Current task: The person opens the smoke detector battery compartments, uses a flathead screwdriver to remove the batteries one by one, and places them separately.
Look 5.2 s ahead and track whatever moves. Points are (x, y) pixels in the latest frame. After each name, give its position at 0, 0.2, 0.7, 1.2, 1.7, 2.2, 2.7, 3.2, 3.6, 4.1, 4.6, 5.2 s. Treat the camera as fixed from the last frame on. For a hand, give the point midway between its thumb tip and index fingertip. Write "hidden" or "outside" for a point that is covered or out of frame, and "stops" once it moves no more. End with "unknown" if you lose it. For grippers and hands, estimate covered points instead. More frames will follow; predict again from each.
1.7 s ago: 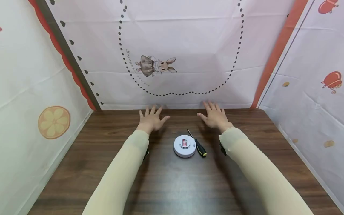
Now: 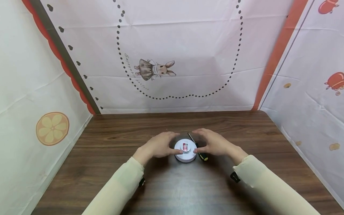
white round smoke detector: (185, 150) (185, 150) (186, 150) (186, 150) (186, 149) (184, 141) (181, 131) (180, 129) (181, 129) (181, 131) (178, 132) (175, 128)
white mounting plate cover: hidden hidden hidden hidden hidden hidden hidden hidden hidden hidden (180, 135) (176, 128)
left hand: (179, 143) (180, 147) (181, 151) (182, 151) (182, 150) (181, 142) (178, 132) (177, 128) (177, 128) (179, 129) (177, 125) (171, 121)
right hand: (191, 142) (189, 145) (187, 150) (186, 151) (186, 149) (185, 141) (183, 131) (182, 126) (182, 125) (182, 124) (181, 124) (177, 128)

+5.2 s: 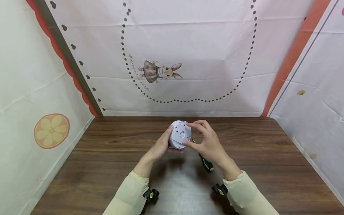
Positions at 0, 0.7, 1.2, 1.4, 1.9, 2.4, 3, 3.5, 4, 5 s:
white mounting plate cover: (182, 134) (183, 136) (181, 136) (181, 137) (180, 137) (181, 138) (181, 139) (181, 138) (181, 137) (187, 129)

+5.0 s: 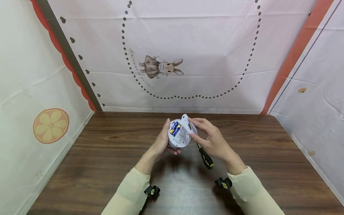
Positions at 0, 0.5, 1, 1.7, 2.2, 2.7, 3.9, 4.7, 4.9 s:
white mounting plate cover: (188, 125) (200, 119) (206, 119) (210, 126) (212, 135) (211, 140) (210, 144) stops
right hand: (187, 128) (200, 119) (208, 116) (208, 127) (210, 135) (210, 142) stops

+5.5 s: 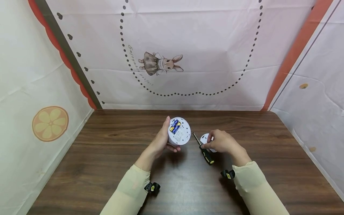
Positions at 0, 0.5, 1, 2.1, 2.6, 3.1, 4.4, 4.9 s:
black and yellow flathead screwdriver: (204, 150) (204, 150) (204, 150) (208, 134) (208, 132) (207, 130) (202, 131) (205, 129)
left hand: (174, 125) (174, 125) (173, 125) (172, 122) (171, 121) (170, 119) (169, 119) (175, 125)
right hand: (204, 146) (201, 153) (202, 154) (207, 136) (207, 135) (205, 135) (198, 136) (200, 133)

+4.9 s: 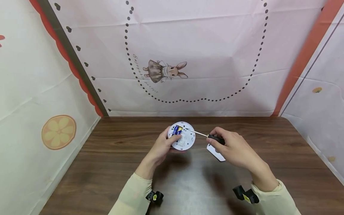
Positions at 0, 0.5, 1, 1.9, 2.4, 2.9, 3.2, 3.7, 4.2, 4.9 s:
white round smoke detector: (182, 136) (182, 136) (182, 137) (183, 136) (184, 137) (185, 139) (185, 140) (185, 141) stops
black and yellow flathead screwdriver: (210, 137) (211, 134) (211, 133) (211, 133) (214, 132) (217, 132) (218, 132) (219, 133) stops
blue and yellow battery: (179, 132) (179, 132) (180, 133) (184, 132) (184, 133) (186, 134) (186, 135) (185, 137) (184, 138) (182, 136)
right hand: (206, 141) (208, 137) (209, 136) (209, 135) (212, 135) (214, 135) (215, 135) (217, 136) stops

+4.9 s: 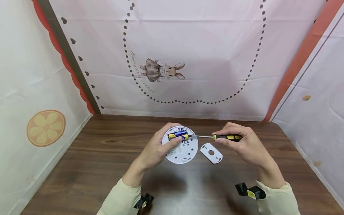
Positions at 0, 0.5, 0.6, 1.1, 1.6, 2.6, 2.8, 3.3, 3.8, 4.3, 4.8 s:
white round smoke detector: (181, 145) (179, 141) (178, 140) (176, 138) (176, 137) (179, 139) (179, 140) (180, 143) (181, 145) (183, 150) (183, 150)
black and yellow flathead screwdriver: (217, 137) (217, 132) (219, 129) (209, 137) (200, 153) (199, 158) (199, 158) (202, 162) stops
blue and yellow battery: (178, 137) (177, 133) (176, 132) (174, 130) (174, 130) (177, 132) (177, 133) (179, 135) (181, 138) (184, 142) (184, 142)
left hand: (180, 134) (177, 131) (176, 130) (175, 129) (175, 129) (178, 131) (178, 132) (180, 134) (182, 137) (185, 142) (185, 142)
right hand: (214, 139) (215, 134) (217, 131) (209, 140) (200, 158) (198, 163) (198, 163) (199, 155) (192, 142) (188, 146) (188, 145)

